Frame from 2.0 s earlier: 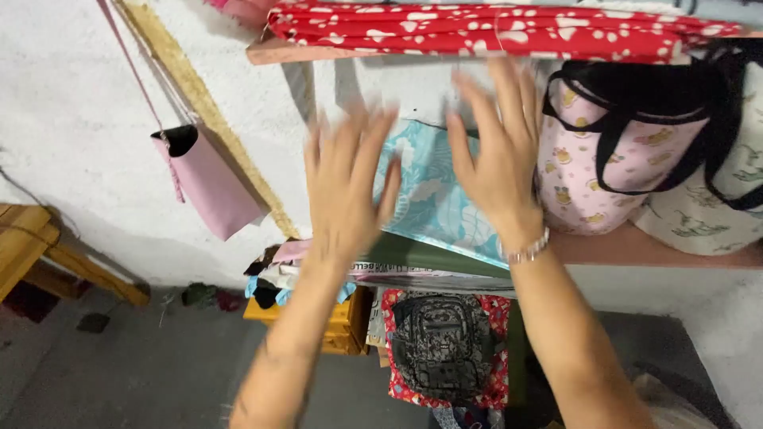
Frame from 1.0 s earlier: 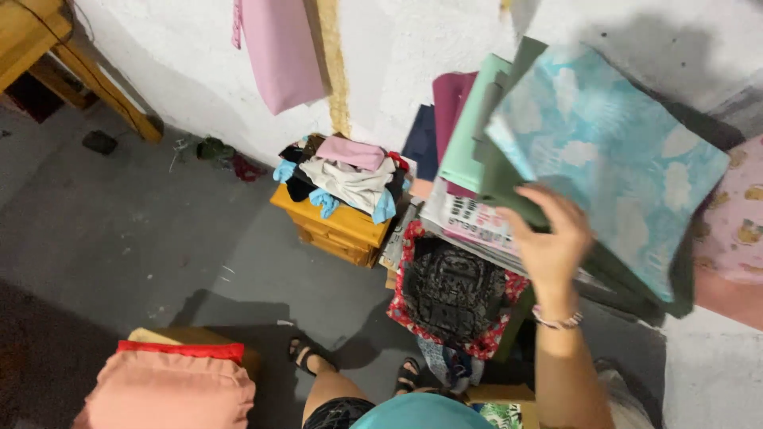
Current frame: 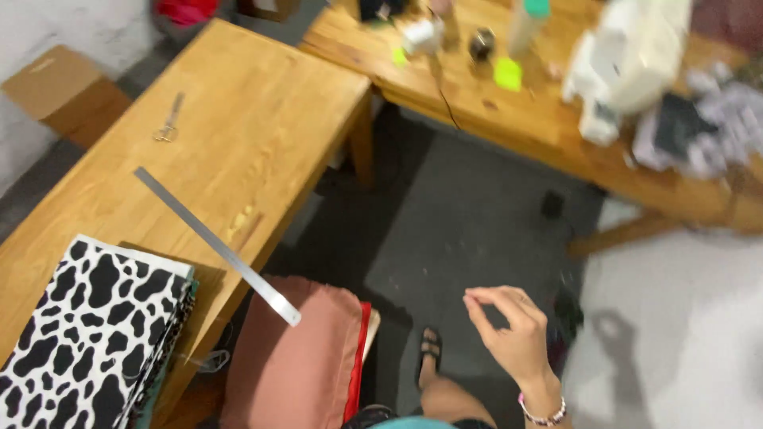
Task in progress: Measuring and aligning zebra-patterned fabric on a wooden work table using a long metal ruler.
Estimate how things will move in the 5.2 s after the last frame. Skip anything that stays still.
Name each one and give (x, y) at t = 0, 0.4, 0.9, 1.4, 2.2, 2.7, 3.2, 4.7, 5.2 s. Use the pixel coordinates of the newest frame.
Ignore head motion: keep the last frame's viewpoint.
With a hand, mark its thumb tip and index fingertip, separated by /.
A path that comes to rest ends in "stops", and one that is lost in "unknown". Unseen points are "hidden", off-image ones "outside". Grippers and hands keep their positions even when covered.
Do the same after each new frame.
stack of fabrics with cow print on top: (93, 340) (93, 340) (80, 347) (80, 339) (109, 351) (208, 335) (216, 334) (319, 343) (292, 366)
zebra-print fabric: hidden hidden (48, 292) (27, 317) (49, 313) (122, 275) (118, 226) (127, 221) (127, 221)
short metal ruler: (217, 245) (217, 245) (217, 245) (184, 219) (213, 180) stops
right hand: (471, 298)/(470, 299) (360, 199)/(357, 198) (237, 239)/(227, 232) (199, 232)/(160, 222) (132, 253)/(149, 263) (130, 222)/(135, 228) (136, 180)/(117, 172) (292, 300)/(260, 316) (241, 285)/(235, 298)

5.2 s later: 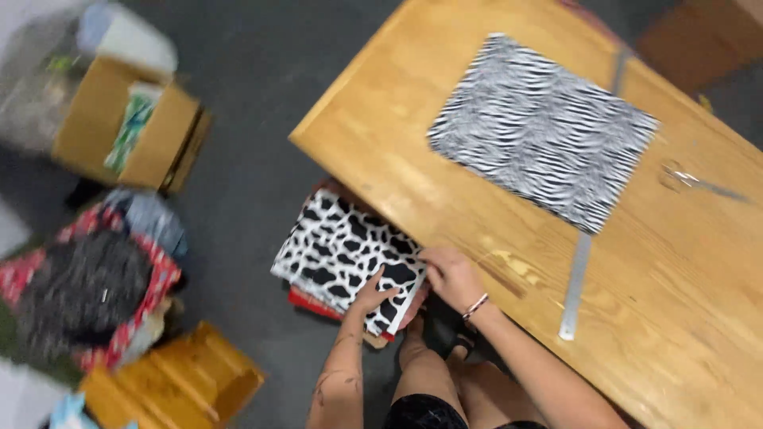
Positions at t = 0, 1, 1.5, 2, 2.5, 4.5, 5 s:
zebra-print fabric: (542, 133) (580, 130) (559, 124) (514, 131) (505, 113) (543, 186) (543, 186)
short metal ruler: (582, 256) (648, 211) (681, 215) stops
long metal ruler: hidden hidden hidden hidden hidden (632, 127) (608, 149)
left hand: (402, 286)/(385, 266) (611, 230)/(629, 181) (534, 231)/(532, 215) (178, 299)/(185, 292) (164, 153)/(175, 152) (563, 101)/(572, 113) (551, 127)/(550, 131)
right hand: (431, 264)/(418, 257) (685, 264)/(706, 249) (524, 204)/(546, 171) (381, 146)/(426, 131) (387, 122)/(426, 126) unknown

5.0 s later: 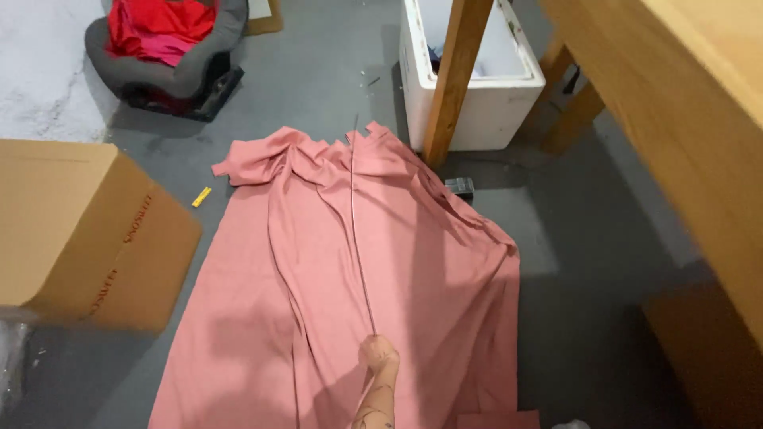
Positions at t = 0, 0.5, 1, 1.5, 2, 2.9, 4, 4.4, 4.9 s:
long metal ruler: (358, 256) (394, 216) outside outside outside (620, 231) (468, 227) stops
left hand: (375, 344)/(376, 341) (412, 278)/(407, 249) unknown

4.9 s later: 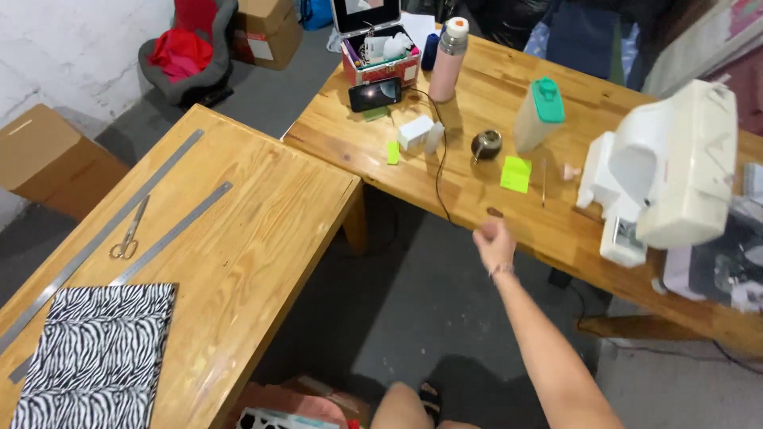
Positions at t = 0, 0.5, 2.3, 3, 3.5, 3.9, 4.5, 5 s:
mate cup with metal straw: (485, 145) (486, 140) (332, 100) (312, 123) (285, 158) (280, 162) stops
pink thermos with flip lid: (447, 62) (447, 62) (453, 63) (355, 29) (324, 56) (320, 56) (302, 40) (288, 25)
right hand: (474, 234)/(483, 224) (468, 154)/(493, 133) (465, 54)/(471, 50) (351, 69)/(351, 39) (335, 92)/(310, 80) (339, 96)/(308, 87) (336, 90)/(302, 81) (332, 84)/(299, 76)

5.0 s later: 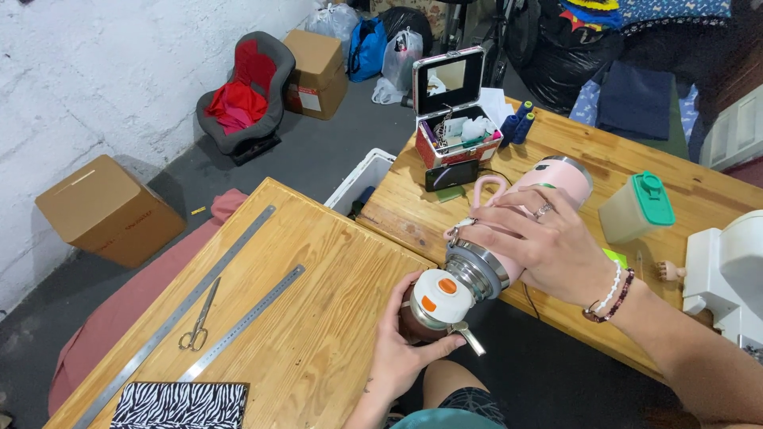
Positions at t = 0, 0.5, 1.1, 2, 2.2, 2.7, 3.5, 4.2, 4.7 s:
mate cup with metal straw: (424, 313) (426, 309) (461, 259) (678, 196) (664, 210) (612, 217) outside outside outside
pink thermos with flip lid: (515, 229) (514, 230) (539, 195) (585, 159) (575, 160) (566, 179) (493, 242) stops
left hand: (463, 341)/(424, 275) (462, 333)/(423, 269) (493, 287)/(458, 228) (678, 191)/(670, 188) (636, 213)/(667, 191) (605, 218)/(608, 206) outside/(387, 396) outside outside
right hand: (496, 238)/(461, 231) (502, 242)/(464, 225) (510, 245)/(519, 185) (592, 155)/(588, 145) (579, 153)/(583, 152) (594, 169)/(573, 162) (411, 244)/(410, 245) outside outside

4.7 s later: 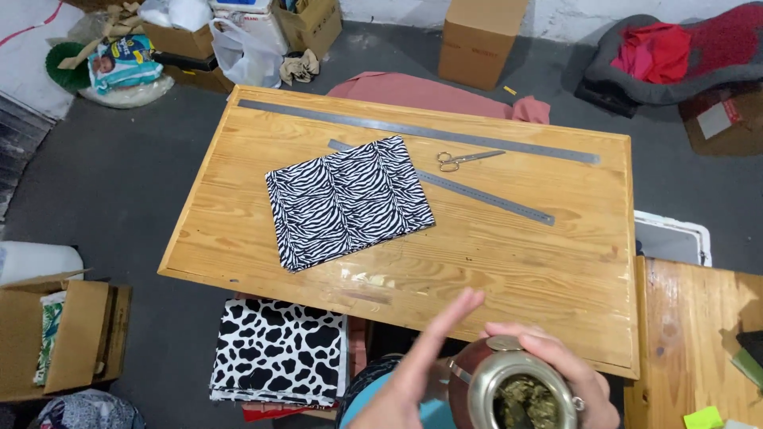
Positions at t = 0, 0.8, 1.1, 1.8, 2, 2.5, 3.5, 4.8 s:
zebra-print fabric: (349, 203) (349, 203) (346, 205) (343, 206) (327, 212) (332, 191) (409, 236) (422, 219)
mate cup with metal straw: (513, 391) outside outside outside outside (637, 367) (738, 373) (742, 373)
left hand: outside/(471, 294) (297, 248)/(272, 251) (294, 255)/(283, 261) (279, 249)/(268, 249) (253, 244)/(239, 245) (248, 165)/(240, 156) (479, 306)/(487, 295) (466, 284)/(464, 283)
right hand: (533, 396)/(518, 338) outside/(587, 426) outside outside outside (568, 386)/(672, 324) (702, 355)/outside (709, 349)/outside

